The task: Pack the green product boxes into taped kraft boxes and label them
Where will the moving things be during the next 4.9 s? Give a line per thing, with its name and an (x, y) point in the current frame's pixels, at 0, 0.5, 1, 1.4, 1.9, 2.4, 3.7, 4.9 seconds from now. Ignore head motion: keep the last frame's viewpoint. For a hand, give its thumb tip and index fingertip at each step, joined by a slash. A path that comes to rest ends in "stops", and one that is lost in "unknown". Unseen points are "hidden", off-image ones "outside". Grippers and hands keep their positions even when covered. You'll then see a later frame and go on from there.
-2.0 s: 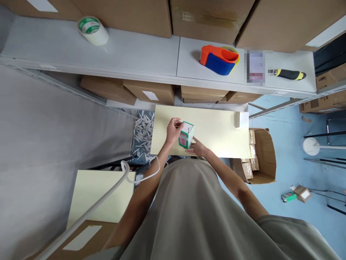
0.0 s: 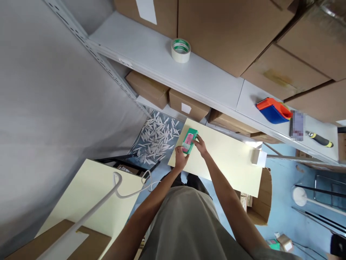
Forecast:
small kraft cardboard box: hidden hidden outside outside outside outside (222, 180) (234, 163)
left hand: (188, 154)/(185, 149) (187, 160)/(187, 160) (142, 240)/(145, 233) outside outside outside (200, 174)/(198, 172) (213, 161)/(215, 156)
right hand: (192, 139)/(193, 135) (195, 154)/(194, 152) (165, 207)/(167, 199) outside outside outside (239, 185)/(238, 181) (245, 158)/(240, 156)

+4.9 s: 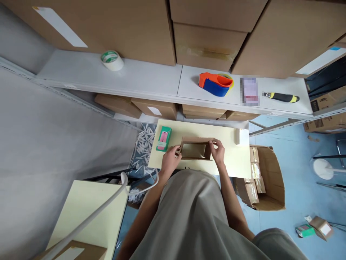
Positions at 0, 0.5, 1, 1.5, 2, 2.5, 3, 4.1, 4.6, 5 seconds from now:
small kraft cardboard box: (196, 149) (195, 150) (194, 149) (197, 154) (194, 153) (193, 155) (189, 155) stops
orange and blue tape dispenser: (216, 84) (216, 84) (216, 84) (216, 84) (216, 84) (216, 84) (212, 84) (188, 154) (194, 166) (196, 164)
left hand: (180, 153)/(181, 148) (185, 153)/(180, 143) (184, 145)/(179, 141) (186, 151)/(185, 145) (183, 147)/(183, 148) (184, 142)/(181, 136) (203, 110)/(206, 101) (179, 160)/(180, 155) (185, 157)/(186, 158) (186, 156)/(185, 158)
right hand: (211, 141)/(210, 141) (207, 149)/(206, 147) (207, 147)/(207, 142) (209, 150)/(205, 147) (206, 148)/(203, 147) (203, 142)/(207, 137) (209, 91)/(212, 82) (184, 165)/(187, 157) (196, 175)/(196, 167) (196, 168)/(200, 165)

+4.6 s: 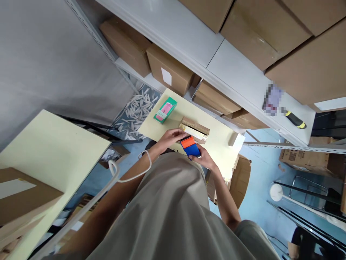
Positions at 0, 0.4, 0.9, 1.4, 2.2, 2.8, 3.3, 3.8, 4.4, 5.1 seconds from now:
small kraft cardboard box: (194, 131) (194, 131) (194, 131) (194, 131) (188, 129) (197, 137) (199, 138) (197, 138) (192, 136) (191, 135)
orange and blue tape dispenser: (190, 147) (192, 146) (210, 140) (206, 131) (204, 134) (206, 137) (228, 148) (212, 142) (203, 142) (210, 145)
left hand: (188, 134)/(186, 136) (187, 134)/(183, 136) (175, 118)/(173, 121) (173, 116)/(171, 119) (180, 122)/(176, 120) (187, 122)/(186, 124) (185, 123)/(185, 124) (184, 121)/(184, 123) (178, 116)/(177, 114) (179, 128)/(174, 125)
right hand: (188, 156)/(190, 150) (192, 149)/(194, 149) (206, 142)/(211, 144) (202, 131)/(208, 135) (200, 135)/(205, 138) (202, 137)/(209, 142) (223, 150)/(231, 152) (208, 143)/(213, 141) (200, 144)/(204, 144) (206, 142)/(208, 141)

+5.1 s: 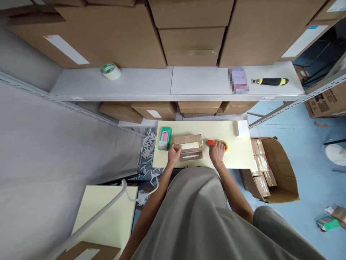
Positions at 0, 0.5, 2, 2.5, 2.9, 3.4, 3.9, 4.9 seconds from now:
small kraft cardboard box: (188, 147) (188, 147) (191, 149) (189, 151) (149, 188) (103, 250) (86, 251) (90, 253)
left hand: (181, 146)/(177, 145) (181, 146)/(179, 146) (179, 153)/(179, 155) (185, 165)/(180, 148) (154, 192)/(134, 188) (113, 246)/(96, 249) (89, 254)/(76, 256) outside
right hand: (210, 144)/(212, 142) (199, 143)/(201, 142) (205, 146)/(205, 150) (193, 154)/(204, 144) (158, 183)/(166, 162) (124, 223)/(123, 201) (106, 212)/(121, 200) (106, 226)/(117, 217)

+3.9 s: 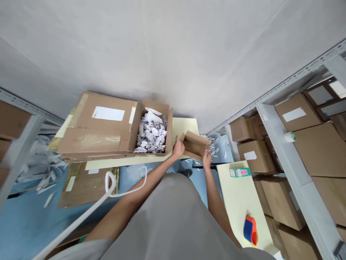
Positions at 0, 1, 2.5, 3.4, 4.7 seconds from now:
small kraft cardboard box: (195, 146) (183, 143) (180, 142) (186, 146) (248, 200)
handful of white paper scraps: hidden (150, 120) (187, 145) (188, 148) (246, 198)
left hand: (184, 143)/(178, 133) (153, 118)/(153, 115) (184, 142)/(184, 142) (180, 145)/(181, 140) (238, 191)/(242, 182)
right hand: (207, 148)/(204, 150) (193, 147)/(191, 149) (194, 147)/(191, 149) (199, 152)/(196, 153) (259, 217)/(251, 217)

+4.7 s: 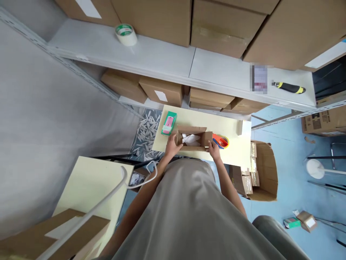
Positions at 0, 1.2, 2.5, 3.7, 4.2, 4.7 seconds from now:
green and pink product box: (169, 123) (165, 112) (193, 136) (176, 142) (114, 186) (111, 194)
small kraft cardboard box: (193, 139) (195, 135) (194, 137) (176, 142) (108, 189) (102, 198)
handful of white paper scraps: (191, 139) (197, 136) hidden hidden hidden hidden
left hand: (182, 144)/(177, 134) (169, 125)/(164, 120) (179, 140)/(186, 130) (158, 148)/(159, 148) (92, 211)/(95, 209) outside
right hand: (207, 140)/(207, 144) (213, 135)/(212, 135) (202, 143)/(205, 133) (189, 137)/(192, 143) (128, 169)/(136, 168) (109, 186)/(117, 182)

